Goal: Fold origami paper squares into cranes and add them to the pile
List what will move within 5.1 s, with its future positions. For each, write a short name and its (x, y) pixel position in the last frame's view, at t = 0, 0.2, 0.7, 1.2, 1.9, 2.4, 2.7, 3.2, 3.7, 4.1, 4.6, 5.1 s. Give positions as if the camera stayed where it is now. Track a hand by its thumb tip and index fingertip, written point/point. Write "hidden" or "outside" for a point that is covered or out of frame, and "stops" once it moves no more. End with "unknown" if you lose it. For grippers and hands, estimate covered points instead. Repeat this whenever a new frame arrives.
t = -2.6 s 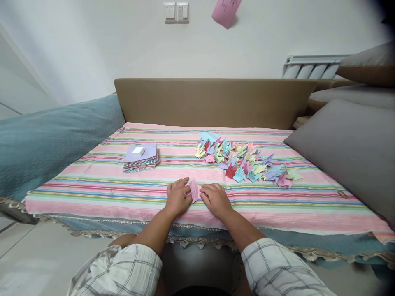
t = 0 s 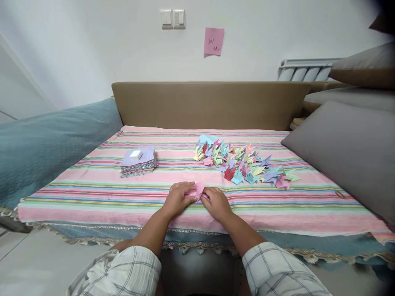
left hand: (196, 198)/(197, 187) (196, 198)/(198, 189) (198, 199)/(199, 194) (197, 197)/(199, 195) (196, 197)/(198, 195) (197, 197)/(198, 195) (196, 196)/(196, 195) (193, 196)/(194, 196) (187, 199)/(188, 196) (186, 199)/(183, 200) (184, 196)/(187, 195) (195, 211)/(203, 192)
right hand: (202, 197)/(201, 195) (205, 194)/(203, 185) (207, 200)/(203, 192) (206, 194)/(206, 198) (207, 194)/(204, 191) (209, 194)/(208, 193) (211, 194)/(206, 193) (202, 201)/(195, 193) (200, 200)/(194, 194) (199, 199)/(194, 195) (199, 201)/(195, 196) (205, 195)/(201, 190)

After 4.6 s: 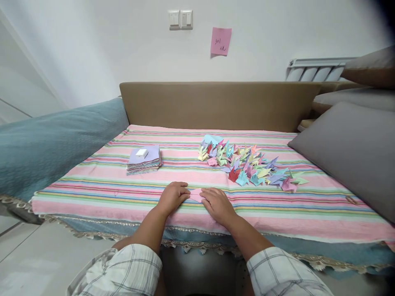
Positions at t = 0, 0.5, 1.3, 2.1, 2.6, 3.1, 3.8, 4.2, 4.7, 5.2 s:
pink origami paper: (195, 194) (206, 195) (211, 195) (210, 195) (210, 196) (207, 195) (203, 193) (201, 195) (198, 194) (203, 195)
left hand: (188, 195)/(191, 195) (198, 210)/(207, 192) (204, 210)/(209, 196) (204, 210)/(209, 194) (206, 211)/(210, 194) (206, 212)/(209, 194) (204, 216)/(202, 186) (199, 218)/(202, 192) (194, 203)/(195, 189) (200, 201)/(200, 198)
right hand: (203, 200)/(199, 195) (209, 195)/(205, 189) (219, 194)/(213, 191) (214, 190)/(215, 195) (214, 191)/(216, 196) (203, 208)/(201, 190) (200, 216)/(200, 195) (200, 218)/(198, 197) (201, 220)/(198, 198) (209, 208)/(205, 198)

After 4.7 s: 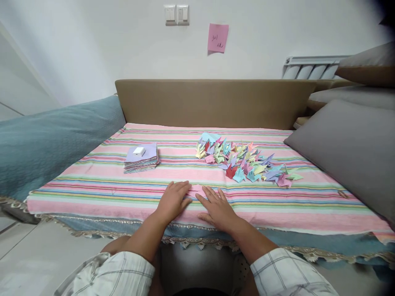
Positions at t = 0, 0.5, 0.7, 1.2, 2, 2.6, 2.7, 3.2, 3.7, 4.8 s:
pink origami paper: (195, 192) (200, 192) (202, 193) (201, 192) (200, 191) (200, 190) (200, 190) (200, 191) (202, 190) (205, 194)
left hand: (191, 200)/(192, 187) (197, 198)/(197, 195) (200, 199)/(200, 197) (199, 198)/(198, 196) (198, 195)/(194, 198) (197, 195)/(194, 198) (197, 195)/(194, 198) (195, 193)/(197, 192) (200, 198)/(204, 197) (202, 198)/(205, 194)
right hand: (198, 216)/(195, 195) (206, 204)/(202, 195) (208, 199)/(205, 196) (206, 197)/(206, 197) (206, 195)/(206, 197) (205, 194)/(207, 196) (205, 194)/(207, 196) (207, 194)/(205, 192) (207, 193)/(203, 190) (210, 191)/(205, 191)

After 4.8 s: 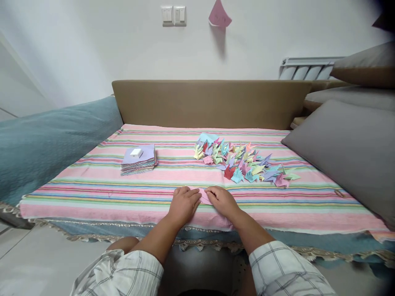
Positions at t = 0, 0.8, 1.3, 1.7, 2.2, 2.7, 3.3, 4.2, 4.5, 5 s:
left hand: (201, 200)/(203, 195) (201, 204)/(207, 199) (196, 200)/(203, 199) (197, 200)/(203, 200) (197, 201)/(203, 198) (200, 199)/(199, 199) (199, 195)/(195, 198) (198, 200)/(202, 200) stops
right hand: (209, 192)/(203, 192) (212, 192)/(206, 191) (208, 194)/(205, 193) (215, 191)/(210, 190) (205, 201)/(200, 195) (205, 198)/(203, 199) (205, 195)/(205, 199) (207, 194)/(201, 193) (205, 203)/(201, 194) (212, 216)/(211, 194)

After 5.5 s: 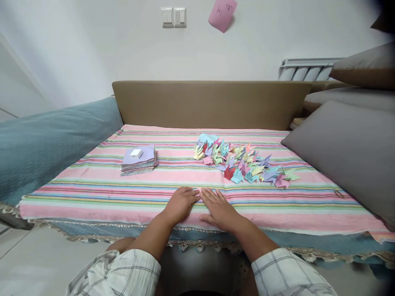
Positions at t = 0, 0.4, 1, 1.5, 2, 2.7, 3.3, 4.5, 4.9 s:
left hand: (197, 201)/(203, 198) (184, 200)/(192, 199) (197, 199)/(199, 199) (197, 196)/(198, 195) (199, 198)/(200, 195) (189, 187)/(188, 179) (202, 217)/(205, 195) (202, 202)/(201, 197) (202, 201)/(201, 198)
right hand: (199, 218)/(198, 193) (200, 218)/(198, 194) (204, 204)/(198, 193) (203, 198)/(200, 195) (204, 196)/(200, 195) (205, 192)/(205, 194) (206, 189)/(206, 188) (208, 199)/(206, 197) (207, 198)/(206, 197)

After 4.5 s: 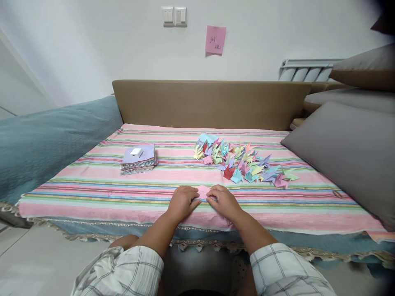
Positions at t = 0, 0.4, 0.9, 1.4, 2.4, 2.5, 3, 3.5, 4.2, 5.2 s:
left hand: (201, 202)/(201, 197) (202, 200)/(200, 197) (201, 197)/(200, 197) (201, 193)/(197, 197) (200, 194)/(196, 196) (200, 194)/(196, 197) (201, 193)/(202, 194) (200, 193)/(204, 195) (200, 198)/(206, 198) (197, 196)/(201, 190)

